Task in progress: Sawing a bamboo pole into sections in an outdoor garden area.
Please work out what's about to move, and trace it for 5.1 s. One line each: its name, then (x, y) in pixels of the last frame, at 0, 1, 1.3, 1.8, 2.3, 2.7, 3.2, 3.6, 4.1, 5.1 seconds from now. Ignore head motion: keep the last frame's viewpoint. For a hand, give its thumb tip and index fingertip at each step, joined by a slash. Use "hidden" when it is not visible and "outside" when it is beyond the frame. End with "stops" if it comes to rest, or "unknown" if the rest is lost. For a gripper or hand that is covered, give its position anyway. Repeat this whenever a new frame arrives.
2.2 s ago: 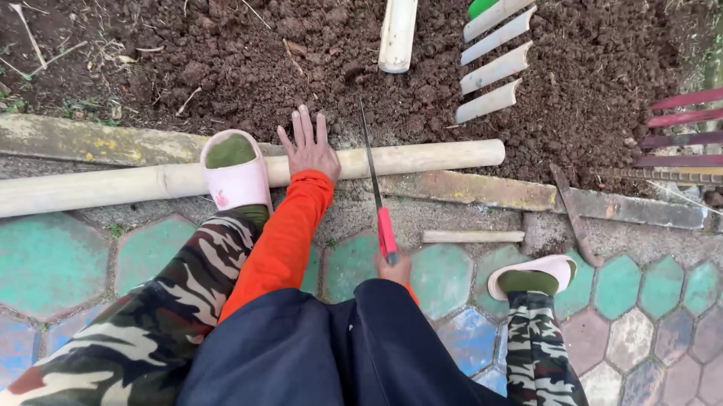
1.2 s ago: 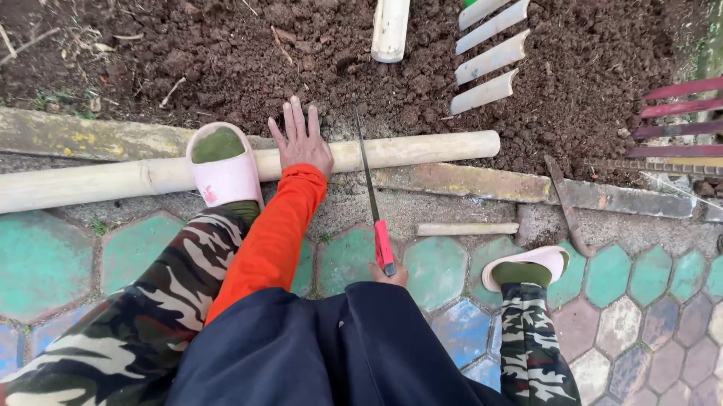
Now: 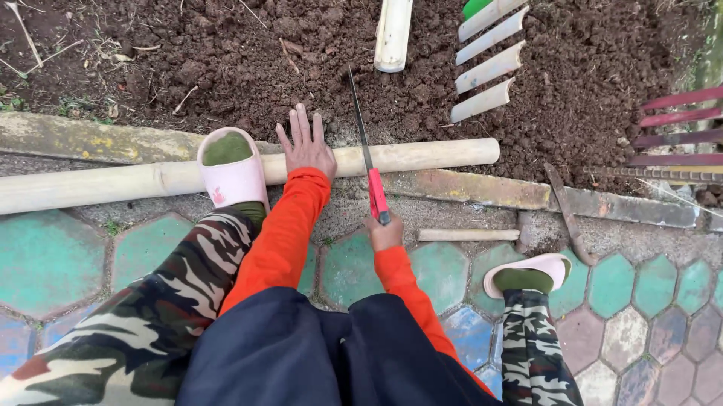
hand saw with red handle: (368, 158) (376, 192) (369, 151) (370, 158) (377, 183) (373, 163) (378, 185) (372, 166) (378, 205) (389, 224)
right hand: (370, 219)/(373, 222) (375, 252)/(379, 248) (369, 213)/(374, 216) (368, 220)/(374, 221) (371, 238)/(373, 239) (375, 227)/(377, 234) (375, 244)/(378, 242) (371, 228)/(375, 233) (379, 265)/(386, 270) (392, 295)/(400, 292)

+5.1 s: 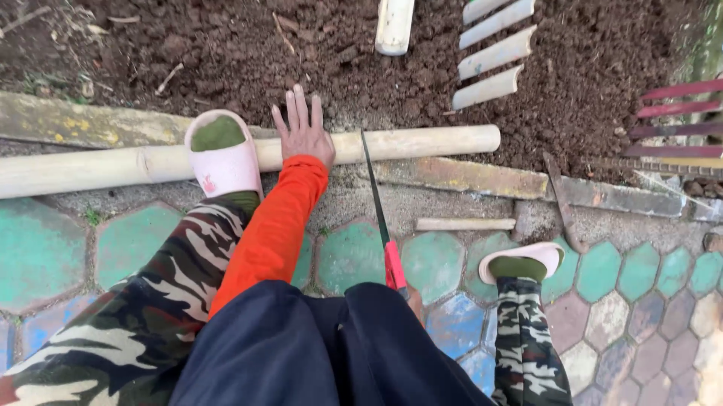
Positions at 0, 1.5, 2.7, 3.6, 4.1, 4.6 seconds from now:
hand saw with red handle: (384, 227) (382, 195) (376, 208) (381, 239) (378, 210) (380, 223)
right hand: (384, 299)/(392, 296) (380, 262)/(389, 264) (371, 266)/(377, 258) (379, 267)/(381, 271) (373, 265)/(381, 250) (375, 282)/(382, 276)

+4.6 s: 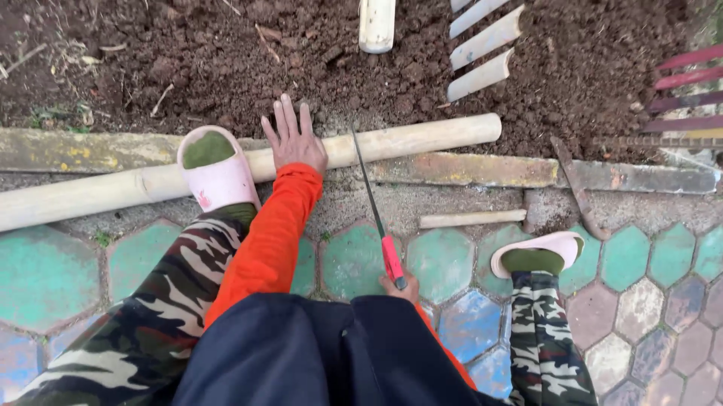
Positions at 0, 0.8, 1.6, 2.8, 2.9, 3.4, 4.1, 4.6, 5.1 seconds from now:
hand saw with red handle: (380, 222) (364, 174) (364, 180) (363, 169) (368, 206) (368, 197) (353, 135) (356, 146) (356, 151)
right hand: (380, 282)/(387, 276) (373, 229)/(377, 225) (368, 242)/(375, 232) (368, 241)/(374, 245) (376, 268)/(383, 262) (371, 256)/(376, 240) (357, 200)/(364, 202) (359, 211)/(363, 210) (359, 216)/(365, 219)

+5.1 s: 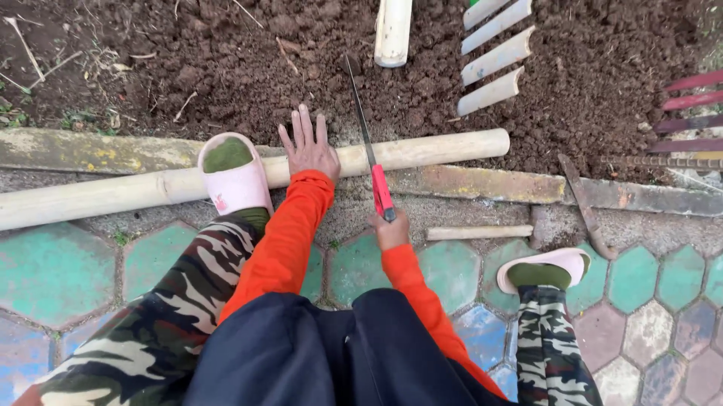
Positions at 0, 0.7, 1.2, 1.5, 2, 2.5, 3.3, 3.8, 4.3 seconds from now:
hand saw with red handle: (371, 155) (383, 208) (383, 206) (379, 175) (373, 165) (377, 190) (371, 155) (372, 163) (368, 167)
left hand: (327, 143)/(317, 111) (324, 145)/(314, 112) (325, 145)/(317, 113) (326, 144)/(317, 112) (327, 144)/(318, 110) (325, 140)/(315, 108) (323, 140)/(315, 108) (324, 141)/(313, 106) (325, 98)/(335, 106)
right hand: (372, 217)/(378, 221) (384, 272)/(391, 266) (384, 264)/(388, 260) (385, 248)/(387, 247) (375, 229)/(379, 228) (377, 247)/(385, 247) (370, 218)/(377, 213) (372, 223)/(377, 218) (376, 225)/(378, 225)

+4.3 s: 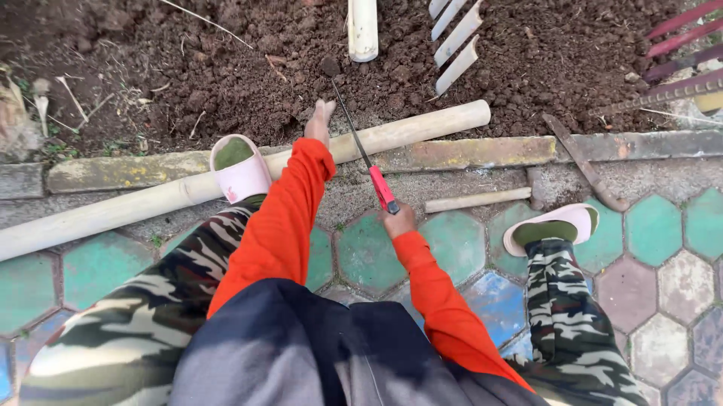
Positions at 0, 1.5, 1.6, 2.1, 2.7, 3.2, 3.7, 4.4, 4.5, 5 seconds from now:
hand saw with red handle: (366, 158) (366, 140) (365, 136) (375, 137) (378, 142) (374, 144) outside stops
left hand: (319, 103)/(331, 110) outside outside (246, 36)/(310, 28) (310, 74)/(339, 68) (359, 145)/(383, 137) (463, 235)/(542, 224) (478, 277)/(587, 259) (473, 275)/(586, 262) (478, 309)/(612, 283)
right hand: (381, 211)/(385, 212) (393, 220)/(402, 207) (391, 220)/(400, 206) (384, 211)/(397, 194) (373, 200)/(391, 177) (383, 190)/(405, 166) (529, 240)/(517, 229) (597, 297)/(613, 287) (599, 298)/(612, 291) (630, 300)/(633, 292)

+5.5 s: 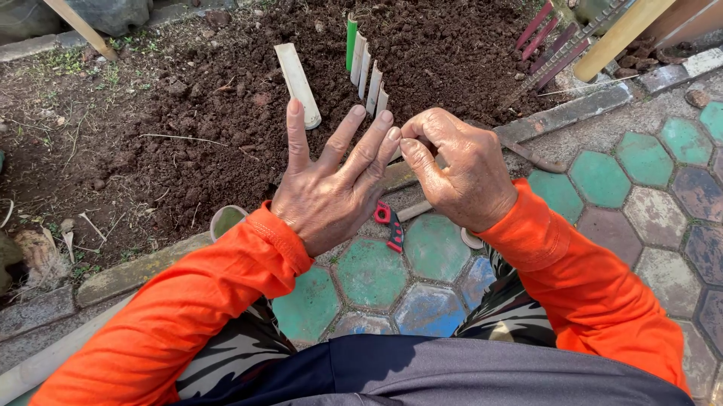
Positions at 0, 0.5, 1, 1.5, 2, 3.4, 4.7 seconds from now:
left hand: (375, 187)/(392, 129) (376, 182)/(404, 131) (386, 209)/(402, 133) (388, 189)/(405, 138) (393, 194)/(395, 136) (388, 180)/(391, 176) (391, 193)/(415, 144)
right hand: (406, 141)/(408, 133) (421, 143)/(415, 148) (419, 150)/(414, 144) (423, 148)/(422, 153) (422, 144)/(430, 137) (410, 173)/(410, 164) (431, 162)/(427, 151)

